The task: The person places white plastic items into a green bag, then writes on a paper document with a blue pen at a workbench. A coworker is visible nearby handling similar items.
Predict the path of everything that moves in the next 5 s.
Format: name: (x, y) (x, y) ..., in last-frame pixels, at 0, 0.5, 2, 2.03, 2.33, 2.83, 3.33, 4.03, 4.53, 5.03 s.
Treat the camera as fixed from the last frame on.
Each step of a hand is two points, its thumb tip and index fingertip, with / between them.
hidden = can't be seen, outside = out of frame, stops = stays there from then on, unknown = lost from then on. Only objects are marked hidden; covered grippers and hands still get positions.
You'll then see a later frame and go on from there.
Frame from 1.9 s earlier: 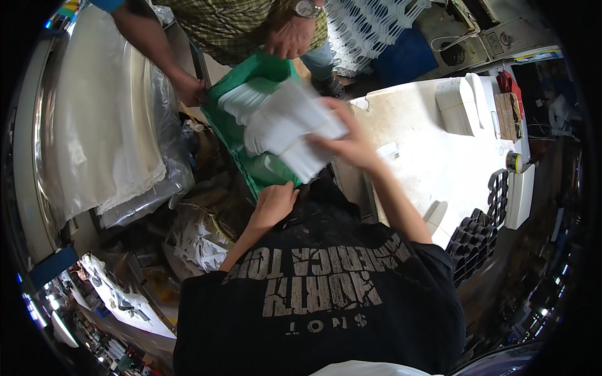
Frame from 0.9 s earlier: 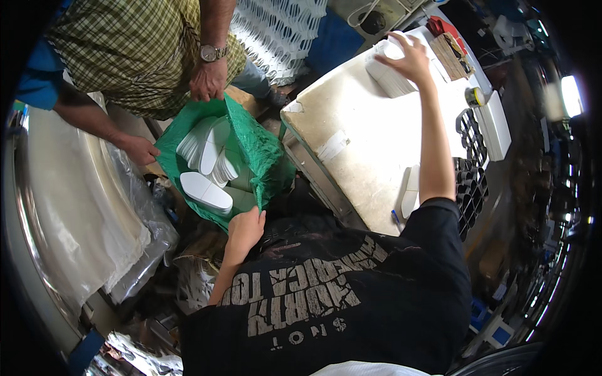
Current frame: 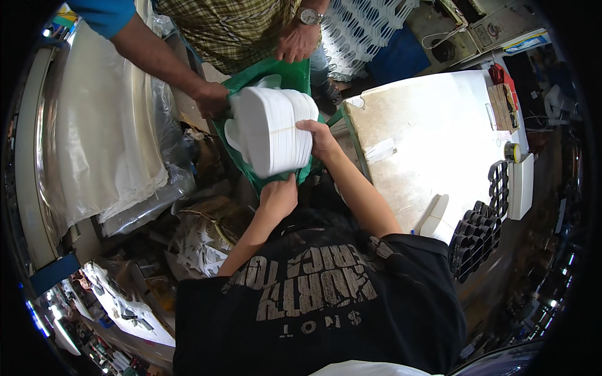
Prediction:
green woven bag: (268, 118) (263, 130) (265, 147) (266, 147) (262, 153) (262, 158) (266, 181) (319, 255) (343, 290) (364, 305)
thick bundle of white insoles: (273, 130) (279, 128) (241, 175) (241, 175) (241, 175) (241, 175) (235, 193) (312, 279) (355, 298) (378, 313)
bundle of white insoles: (438, 218) (438, 218) (299, 172) (282, 175) (247, 195) (249, 199) (245, 214) (279, 270) (322, 285) (350, 303)
left hand: (294, 179)/(292, 170) (281, 195)/(281, 187) (279, 219)/(272, 218) (277, 220)/(271, 219) (267, 228)/(266, 226) (272, 231)/(264, 230) (264, 246)/(255, 244) (265, 289)/(256, 284) (289, 297)/(287, 293) (319, 307)/(318, 304)
right hand: (299, 125)/(286, 117) (289, 122)/(309, 111) (315, 189)/(353, 144) (290, 191)/(330, 144) (256, 212)/(261, 175) (269, 177)/(279, 170) (335, 163)/(335, 165) (355, 289)/(351, 293) (342, 326)/(335, 328) (359, 334)/(352, 334)

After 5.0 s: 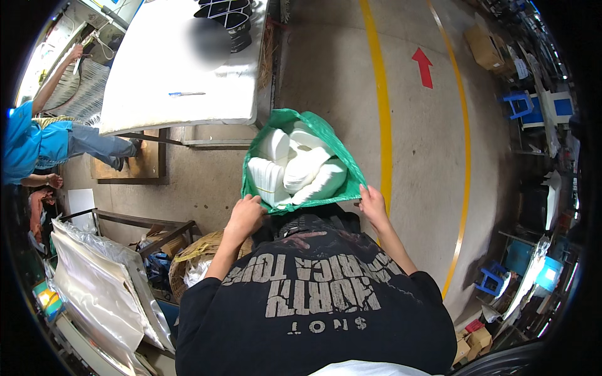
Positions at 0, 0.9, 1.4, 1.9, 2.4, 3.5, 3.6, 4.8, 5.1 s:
green woven bag: (301, 162) (297, 148) (296, 148) (298, 149) (295, 146) (304, 146) (308, 138) (303, 116) (300, 116)
thick bundle of white insoles: (274, 148) (276, 142) (276, 142) (276, 142) (276, 142) (276, 143) (279, 136) (281, 120) (279, 118)
bundle of white insoles: (266, 180) (269, 170) (269, 170) (269, 170) (269, 170) (273, 170) (278, 164) (283, 144) (283, 144)
left hand: (265, 218)/(263, 217) (271, 198)/(273, 192) (270, 197)/(268, 192) (254, 194)/(255, 188) (255, 189)/(254, 188) (250, 161)/(255, 167) (252, 155)/(257, 161) (252, 143)/(253, 151) (259, 141)/(257, 150)
right hand: (360, 185)/(357, 195) (297, 181)/(299, 181) (307, 162)/(304, 174) (327, 137)/(327, 154) (304, 191)/(303, 181) (362, 131)/(358, 139) (359, 125)/(357, 134) (337, 95)/(338, 104) (330, 102)/(334, 110)

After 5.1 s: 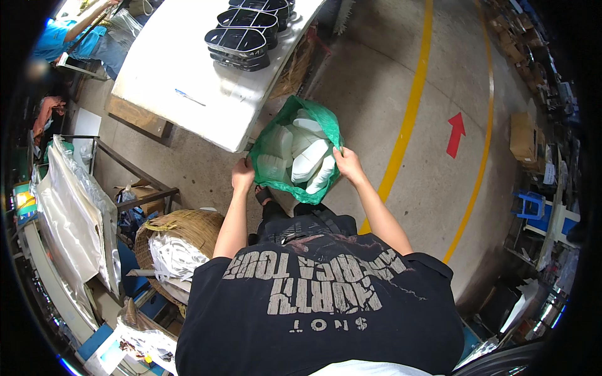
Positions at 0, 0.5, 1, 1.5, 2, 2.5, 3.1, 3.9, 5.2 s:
green woven bag: (295, 150) (298, 152) (281, 148) stops
blue pen: (190, 97) (190, 97) (190, 97) (190, 97) (188, 95) (178, 92) (194, 83) (181, 131) hidden
long white paper document: hidden hidden hidden hidden hidden hidden hidden outside (169, 67)
green plastic string: hidden hidden hidden hidden hidden (231, 89) (232, 102) hidden hidden
left hand: (250, 157)/(247, 163) (258, 165)/(249, 161) (212, 199)/(216, 197) (43, 262)/(40, 263) unknown
right hand: (332, 147)/(333, 155) (344, 144)/(349, 150) (283, 129)/(284, 128) (226, 113)/(232, 101) (217, 90)/(215, 74) (205, 100)/(210, 80) (215, 102)/(218, 97) (187, 139)/(193, 145) (207, 152)/(216, 150)

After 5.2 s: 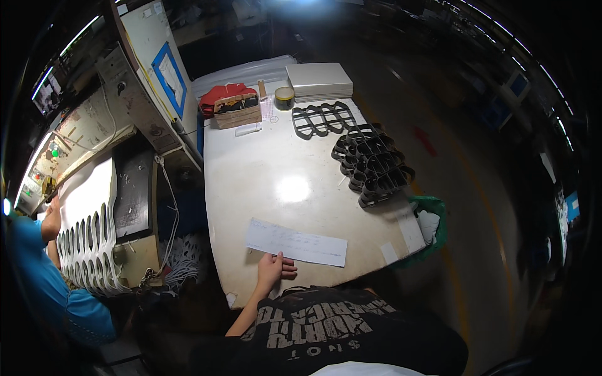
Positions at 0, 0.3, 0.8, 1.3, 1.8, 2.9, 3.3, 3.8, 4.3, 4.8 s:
blue pen: hidden hidden hidden hidden hidden (376, 284) (346, 246) (333, 216) (344, 210) (342, 230)
small white card: hidden hidden hidden hidden hidden (372, 291) (319, 250) (302, 255) (305, 257) (310, 259)
green plastic string: hidden hidden hidden hidden hidden hidden (352, 285) (330, 239) (327, 211) (323, 206)
left hand: (280, 252)/(282, 258) (281, 252)/(283, 257) (280, 252)/(282, 258) (279, 252)/(281, 256) (274, 251)/(278, 257) (289, 266)/(297, 272) (306, 257)/(308, 255) (297, 271)/(300, 256) (297, 268)/(305, 255) (298, 266)/(305, 253)
right hand: (347, 292)/(348, 286) (351, 291)/(352, 286) (352, 289)/(355, 285) (355, 289)/(357, 286) (357, 293)/(361, 290) (377, 298)/(380, 294) (340, 255)/(344, 254) (330, 218)/(328, 213) (333, 210)/(334, 212) (329, 224)/(328, 232)

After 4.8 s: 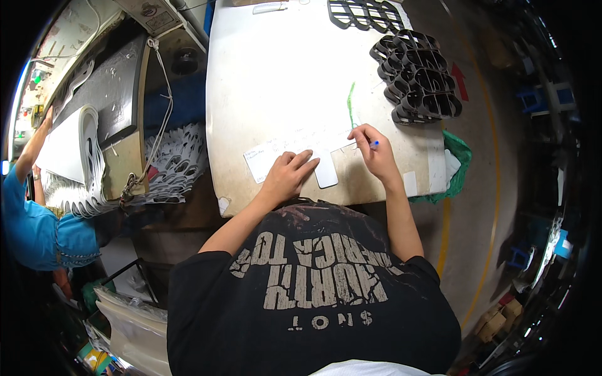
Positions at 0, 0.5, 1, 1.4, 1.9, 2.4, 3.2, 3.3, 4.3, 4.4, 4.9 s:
blue pen: (371, 143) (348, 148) (340, 156) (335, 161) (335, 160) (336, 159) (340, 161) stops
right hand: (356, 131)/(350, 139) (330, 134)/(331, 146) (327, 137)/(323, 151) (319, 141)/(320, 152) (320, 140)/(321, 151) (321, 139)/(323, 151) (328, 139)/(327, 153) stops

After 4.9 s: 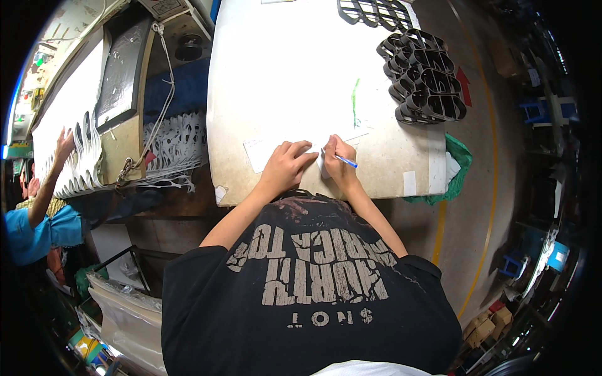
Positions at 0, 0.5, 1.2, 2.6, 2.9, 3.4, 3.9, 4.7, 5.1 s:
right hand: (330, 136)/(329, 149) (333, 135)/(331, 149) (340, 137)/(333, 151) (333, 142)/(333, 155) (336, 141)/(332, 153) (329, 149)/(329, 160) (332, 148)/(330, 158) (335, 146)/(331, 157) (340, 146)/(335, 158)

